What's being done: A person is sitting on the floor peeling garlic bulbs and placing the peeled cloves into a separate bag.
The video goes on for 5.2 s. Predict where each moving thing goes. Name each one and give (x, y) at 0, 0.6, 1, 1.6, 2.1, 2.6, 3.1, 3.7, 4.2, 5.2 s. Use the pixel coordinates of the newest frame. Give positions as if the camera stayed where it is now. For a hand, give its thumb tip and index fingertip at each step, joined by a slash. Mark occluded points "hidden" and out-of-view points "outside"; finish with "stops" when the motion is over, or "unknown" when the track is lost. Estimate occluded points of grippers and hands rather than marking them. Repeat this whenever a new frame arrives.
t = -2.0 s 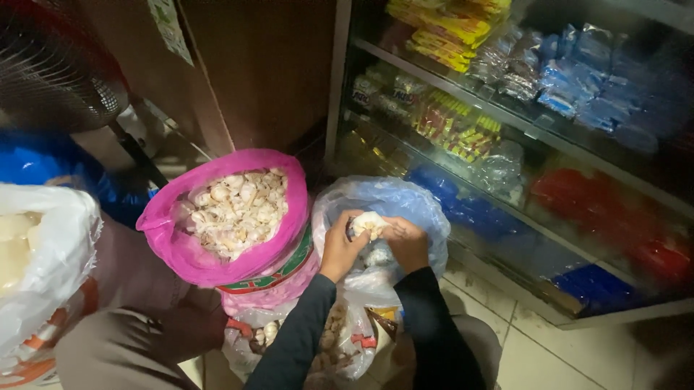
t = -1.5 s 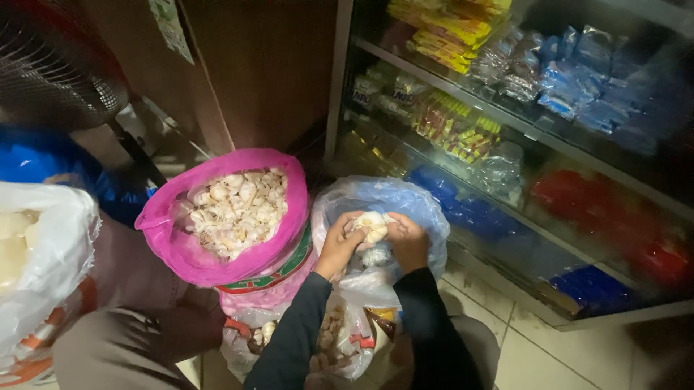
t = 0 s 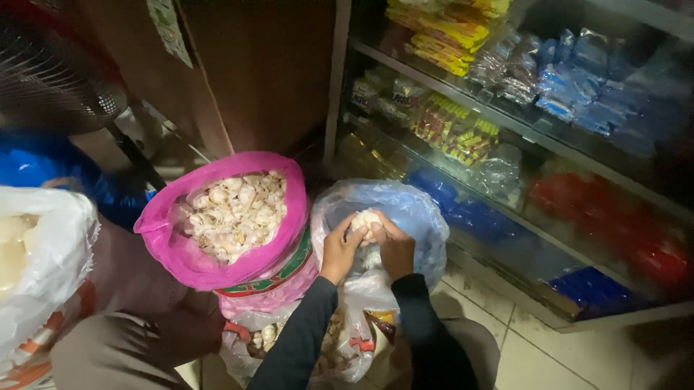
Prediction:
left hand: (364, 230)/(357, 216) (373, 235)/(370, 217) (373, 232)/(365, 215) (368, 229)/(359, 214) (368, 228)/(360, 211) (359, 225)/(356, 212) (358, 227)/(355, 214) (359, 226)/(364, 212) (360, 227)/(363, 211) (375, 238)/(365, 213)
right hand: (376, 224)/(379, 215) (386, 225)/(387, 227) (383, 225)/(378, 216) (378, 228)/(375, 215) (381, 227)/(382, 217) (391, 224)/(384, 209) (381, 224)/(375, 216) (389, 220)/(390, 213) (391, 219)/(386, 221) (379, 228)/(378, 228)

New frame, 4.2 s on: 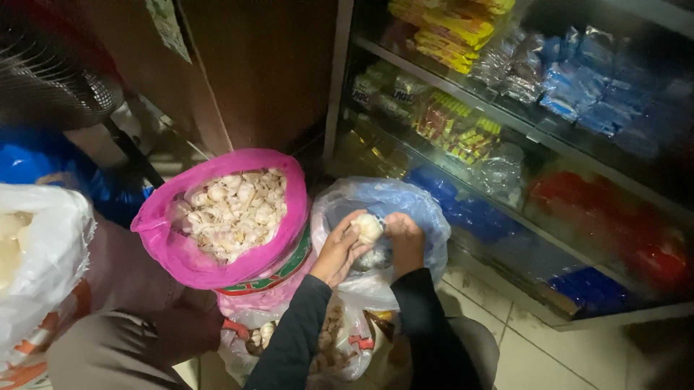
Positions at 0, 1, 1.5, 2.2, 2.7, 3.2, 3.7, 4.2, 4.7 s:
left hand: (359, 227)/(363, 210) (375, 238)/(365, 213) (376, 245)/(371, 214) (375, 245)/(372, 212) (367, 241)/(364, 208) (365, 242)/(363, 209) (366, 238)/(363, 208) (366, 242)/(373, 215) (373, 245)/(357, 210)
right hand: (391, 219)/(386, 221) (379, 228)/(378, 228) (370, 231)/(374, 219) (384, 220)/(378, 215) (372, 228)/(370, 224) (377, 231)/(378, 227) (369, 237)/(374, 227) (371, 240)/(373, 236) (364, 239)/(371, 216)

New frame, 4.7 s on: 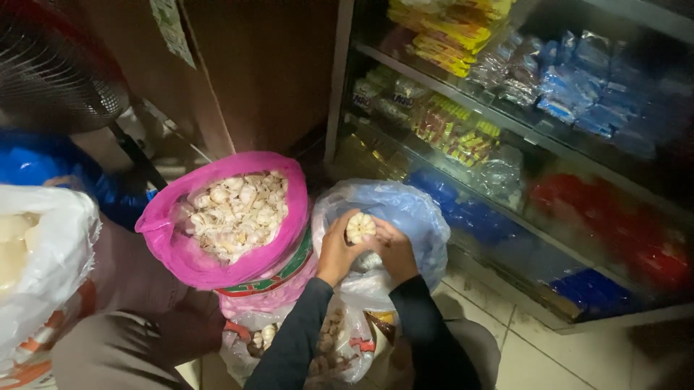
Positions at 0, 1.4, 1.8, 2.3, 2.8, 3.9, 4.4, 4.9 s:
white garlic bulb: hidden hidden hidden hidden hidden hidden (277, 193) (382, 211)
left hand: (373, 246)/(356, 211) (349, 223)/(356, 220) (341, 221)/(358, 221) (341, 217)/(360, 227) (337, 221)/(349, 223) (255, 214)/(255, 189) (285, 205)/(268, 179) (377, 222)/(370, 196)
right hand: (363, 239)/(370, 217) (364, 242)/(359, 227) (379, 230)/(377, 228) (361, 236)/(362, 232) (348, 253)/(353, 223) (354, 239)/(349, 236) (358, 232)/(354, 222) (386, 219)/(395, 209)

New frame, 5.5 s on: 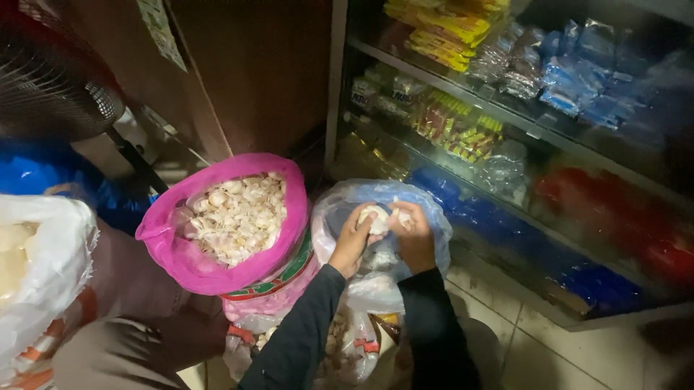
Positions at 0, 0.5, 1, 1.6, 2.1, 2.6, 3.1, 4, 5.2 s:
white garlic bulb: (373, 219) (381, 233) (372, 221) (370, 220) (373, 231) (370, 228) (370, 235) (363, 236) (369, 230)
left hand: (376, 213)/(375, 203) (390, 227)/(387, 213) (377, 236)/(369, 206) (376, 231)/(366, 210) (369, 236)/(363, 219) (371, 235)/(360, 208) (369, 236)/(364, 220) (368, 247)/(358, 224) (371, 237)/(363, 212)
right hand: (388, 220)/(392, 210) (409, 220)/(402, 225) (372, 228)/(381, 205) (388, 220)/(388, 206) (388, 217)/(391, 218) (375, 231)/(374, 222) (383, 228)/(380, 226) (365, 234)/(367, 230) (379, 228)/(375, 219)

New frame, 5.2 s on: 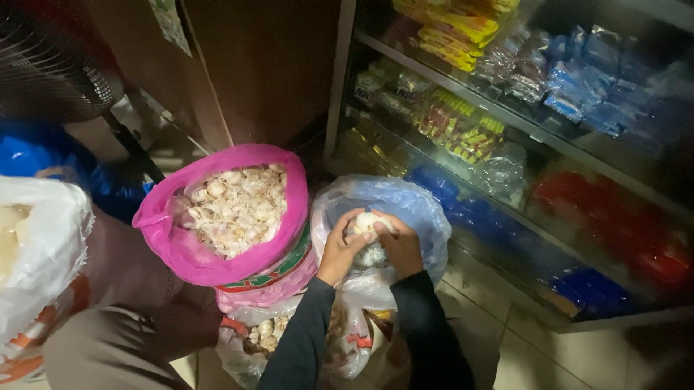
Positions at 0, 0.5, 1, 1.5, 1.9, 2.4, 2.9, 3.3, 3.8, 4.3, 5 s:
white garlic bulb: (368, 225) (369, 226) (365, 228) (367, 232) (365, 229) (370, 233) (362, 227) (365, 228) (353, 218) (356, 229) (361, 227)
left hand: (370, 233)/(362, 208) (362, 231)/(359, 208) (365, 230)/(359, 208) (376, 242)/(365, 215) (370, 240)/(364, 213) (366, 242)/(366, 216) (354, 224)/(359, 203) (360, 226)/(363, 211) (337, 211)/(352, 204) (347, 214)/(360, 217) (351, 217)/(361, 210)
right hand: (378, 224)/(374, 215) (389, 215)/(381, 211) (381, 223)/(383, 219) (379, 222)/(379, 216) (374, 224)/(372, 219) (382, 217)/(376, 218) (372, 227)/(372, 227) (375, 225)/(382, 202) (384, 222)/(380, 219) (358, 235)/(366, 229) (376, 225)/(374, 226)

